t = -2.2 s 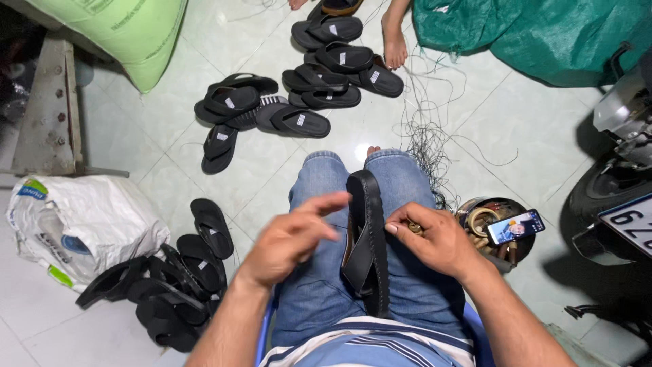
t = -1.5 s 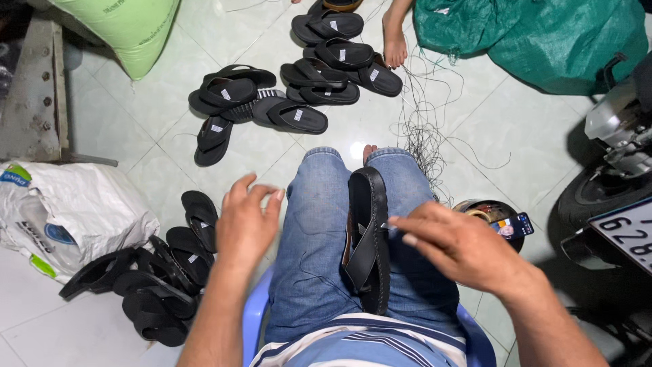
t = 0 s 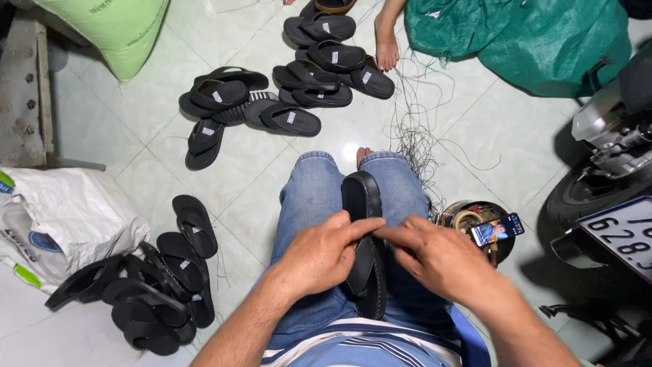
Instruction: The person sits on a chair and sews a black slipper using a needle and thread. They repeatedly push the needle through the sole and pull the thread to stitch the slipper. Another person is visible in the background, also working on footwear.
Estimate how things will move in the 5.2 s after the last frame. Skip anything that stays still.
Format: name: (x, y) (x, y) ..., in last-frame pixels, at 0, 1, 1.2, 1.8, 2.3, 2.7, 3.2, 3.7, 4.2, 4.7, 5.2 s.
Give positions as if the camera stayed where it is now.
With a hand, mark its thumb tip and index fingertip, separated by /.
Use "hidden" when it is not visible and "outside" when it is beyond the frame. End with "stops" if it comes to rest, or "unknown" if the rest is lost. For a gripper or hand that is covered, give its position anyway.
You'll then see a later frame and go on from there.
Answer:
brass-handled sewing awl: hidden (420, 234) (418, 231) (419, 237) (416, 235) (413, 233) (403, 233) (393, 232) (384, 231) (380, 233) (378, 230)
black sewing thread: hidden (386, 236) (380, 226) (382, 247) (380, 239) (379, 232) (315, 199) (312, 195) (305, 196) (307, 194) (314, 195)
left hand: (348, 244)/(378, 220) (376, 237)/(378, 229) (370, 233)/(372, 224) (367, 253)/(371, 247) (346, 250)/(352, 234) (348, 248)/(352, 217) (271, 200)/(272, 212) (358, 250)/(360, 237) (379, 247)/(379, 237) (346, 254)/(352, 244) (346, 233)/(349, 216)
right hand: (397, 252)/(378, 239) (398, 240)/(398, 234) (394, 234)/(386, 211) (390, 245)/(392, 250) (405, 248)/(395, 218) (386, 236)/(379, 230) (427, 238)/(412, 225) (399, 244)/(383, 234) (403, 239)/(381, 227) (387, 241)/(382, 230) (387, 250)/(376, 226)

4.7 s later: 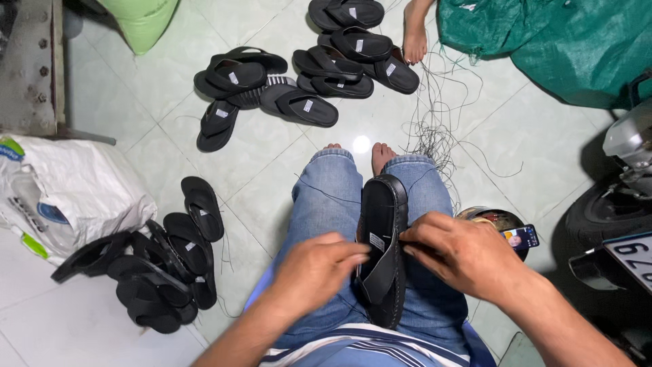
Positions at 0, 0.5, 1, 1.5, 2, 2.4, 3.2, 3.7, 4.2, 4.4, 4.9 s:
brass-handled sewing awl: (401, 242) (399, 238) (416, 246) (435, 254) (425, 263) (419, 270) (434, 257) (444, 248) (445, 240) (444, 240) hidden
black sewing thread: (326, 193) (333, 195) (415, 227) (399, 247) (393, 262) (395, 265) (515, 229) (408, 241) (407, 235) (406, 236) hidden
left hand: (362, 260)/(369, 249) (364, 238)/(369, 221) (367, 245)/(400, 220) (387, 250)/(393, 248) (382, 261)/(385, 256) (386, 272)/(391, 263) (383, 266)/(390, 261) (352, 260)/(360, 251) (381, 264)/(379, 236) (366, 251)/(378, 236) (382, 265)/(381, 241)
right hand: (408, 251)/(403, 238) (407, 260)/(397, 233) (468, 262)/(437, 224) (412, 253)/(407, 252) (404, 271)/(404, 267) (406, 274)/(408, 276) outside (416, 246)/(414, 241) (416, 233)/(409, 225) (416, 238)/(409, 232) (422, 261)/(395, 245)

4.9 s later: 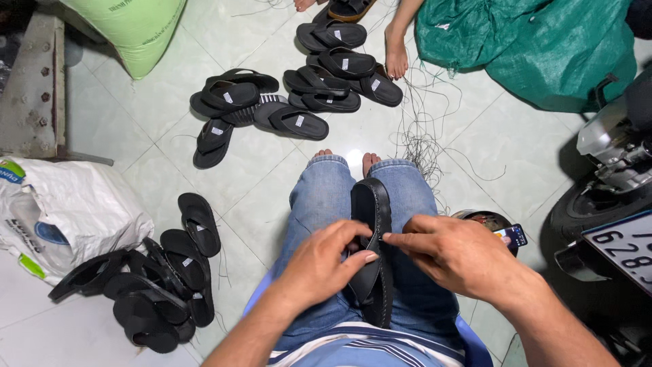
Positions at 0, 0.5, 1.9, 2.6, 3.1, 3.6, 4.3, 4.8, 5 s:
brass-handled sewing awl: hidden hidden hidden (416, 231) (416, 232) (419, 231) (523, 220) (598, 211) (544, 219)
black sewing thread: hidden hidden hidden hidden (399, 229) (390, 232) (390, 245) (446, 216) (466, 206)
left hand: (372, 257)/(370, 236) (373, 253)/(373, 251) (350, 245)/(388, 222) (391, 243)/(386, 228) (391, 238)/(391, 222) (387, 236)/(388, 228) (379, 258)/(381, 252) (371, 260)/(375, 256) (354, 248)/(363, 225)
right hand: (409, 252)/(383, 239) (410, 248)/(383, 235) (426, 261)/(391, 236) (435, 244)/(401, 224) (438, 245)/(402, 225) (397, 235)/(389, 225) (399, 235)/(410, 239) (642, 159)/(642, 153) (496, 214)/(504, 179)

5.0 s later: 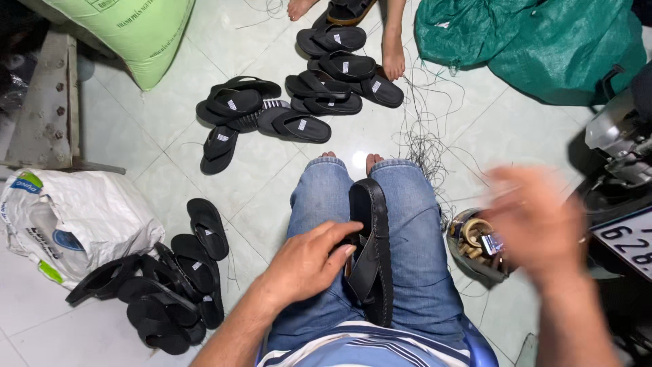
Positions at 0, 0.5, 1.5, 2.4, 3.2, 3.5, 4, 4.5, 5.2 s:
brass-handled sewing awl: (541, 216) (417, 236) hidden (383, 233) (418, 229) (432, 227) (414, 250) (452, 267) (422, 227)
black sewing thread: (464, 205) (389, 234) hidden hidden hidden (404, 228) (383, 245) (399, 249) (392, 225)
left hand: (350, 249)/(360, 226) (355, 249)/(356, 217) (369, 253)/(365, 234) (379, 249)/(378, 240) (361, 243)/(378, 225) (356, 241)/(388, 224) (373, 242)/(376, 237) (375, 260)/(377, 254) (339, 248)/(348, 257)
right hand: (494, 212)/(500, 177) (392, 233)/(388, 230) (406, 246)/(382, 235) (390, 237)/(387, 230) (391, 247)/(381, 231) (454, 245)/(422, 217) (386, 251)/(389, 257) (421, 225)/(432, 234) (396, 225)/(393, 220)

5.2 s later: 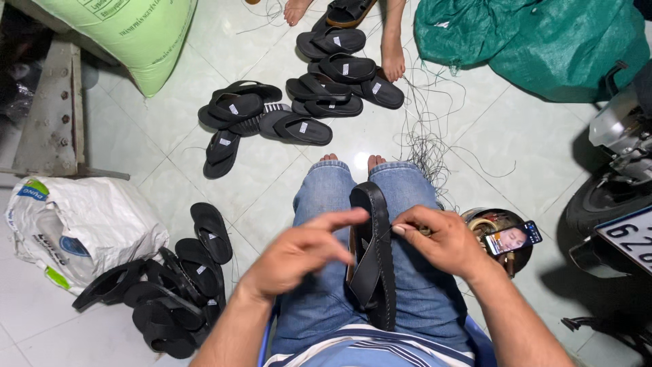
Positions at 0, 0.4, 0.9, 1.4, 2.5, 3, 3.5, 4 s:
brass-handled sewing awl: (423, 229) (423, 231) hidden hidden (387, 235) (388, 234) (422, 235) (406, 241)
black sewing thread: (392, 228) (391, 231) (275, 219) hidden (362, 239) (369, 231) (389, 229) (360, 241)
left hand: (339, 253)/(348, 262) (359, 242)/(369, 230) (221, 199)/(241, 197) (370, 253)/(366, 233) (345, 246)/(347, 250) (362, 234)/(369, 213) (360, 230)/(382, 215) (353, 255)/(358, 224)
right hand: (396, 228)/(394, 223) (394, 232)/(391, 228) (451, 188)/(445, 158) (414, 244)/(385, 232) (394, 242)/(386, 229) (392, 241)/(385, 234) (402, 248)/(396, 222) (381, 243)/(367, 240)

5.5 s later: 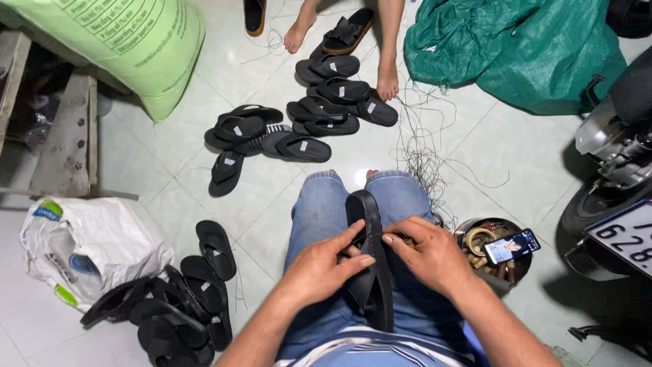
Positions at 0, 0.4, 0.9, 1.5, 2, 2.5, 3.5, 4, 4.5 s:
brass-handled sewing awl: (406, 240) (408, 259) (414, 270) hidden hidden (392, 241) (409, 242) (418, 243) (410, 246)
black sewing thread: hidden hidden (385, 264) hidden hidden (388, 243) (389, 244) (390, 244) (378, 252)
left hand: (369, 262)/(365, 223) (369, 270)/(365, 236) (381, 262)/(384, 245) (335, 254)/(335, 244) (374, 253)/(375, 248) (380, 250)/(383, 243) (368, 246)/(384, 222) (364, 253)/(372, 223) (345, 266)/(350, 235)
right hand: (387, 239)/(386, 233) (386, 256)/(385, 246) (391, 277)/(387, 272) (399, 264)/(383, 250) (406, 256)/(388, 247) (405, 249)/(393, 240) (408, 261)/(388, 244) (396, 244)/(394, 239) (387, 246)/(395, 267)

